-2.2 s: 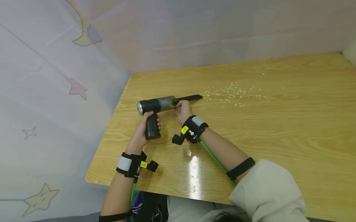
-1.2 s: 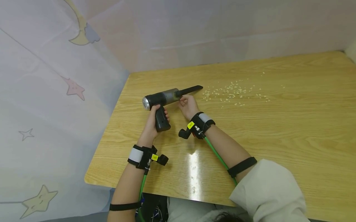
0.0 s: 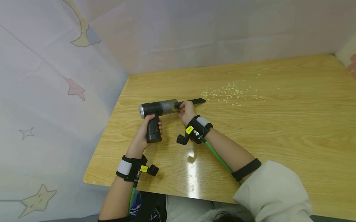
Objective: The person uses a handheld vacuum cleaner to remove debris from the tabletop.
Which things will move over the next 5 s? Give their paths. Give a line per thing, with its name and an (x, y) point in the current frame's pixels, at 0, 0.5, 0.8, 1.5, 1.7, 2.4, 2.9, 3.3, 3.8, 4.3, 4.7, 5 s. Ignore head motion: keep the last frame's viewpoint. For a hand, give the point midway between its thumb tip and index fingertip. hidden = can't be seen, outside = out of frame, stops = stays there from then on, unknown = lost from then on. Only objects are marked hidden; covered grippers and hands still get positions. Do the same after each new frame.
black handheld vacuum cleaner: (162, 108) (162, 105) (164, 103) (169, 98) (170, 97) (164, 105) (159, 106) (165, 102) (170, 97) (170, 96) (174, 94) (172, 96)
left hand: (161, 117) (162, 114) (164, 111) (170, 106) (171, 106) (164, 113) (159, 114) (165, 110) (171, 105) (171, 104) stops
right hand: (186, 105) (188, 103) (190, 101) (192, 97) (192, 97) (188, 102) (182, 104) (188, 102) (193, 97) stops

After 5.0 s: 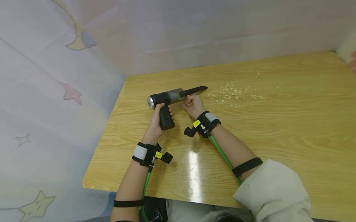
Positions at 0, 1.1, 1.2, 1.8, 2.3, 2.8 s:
black handheld vacuum cleaner: (169, 97) (167, 105) (168, 104) (167, 107) (172, 105) (169, 108)
left hand: (171, 105) (168, 113) (169, 112) (167, 115) (171, 114) (168, 117)
right hand: (191, 100) (192, 103) (194, 103) (194, 105) (196, 105) (196, 107)

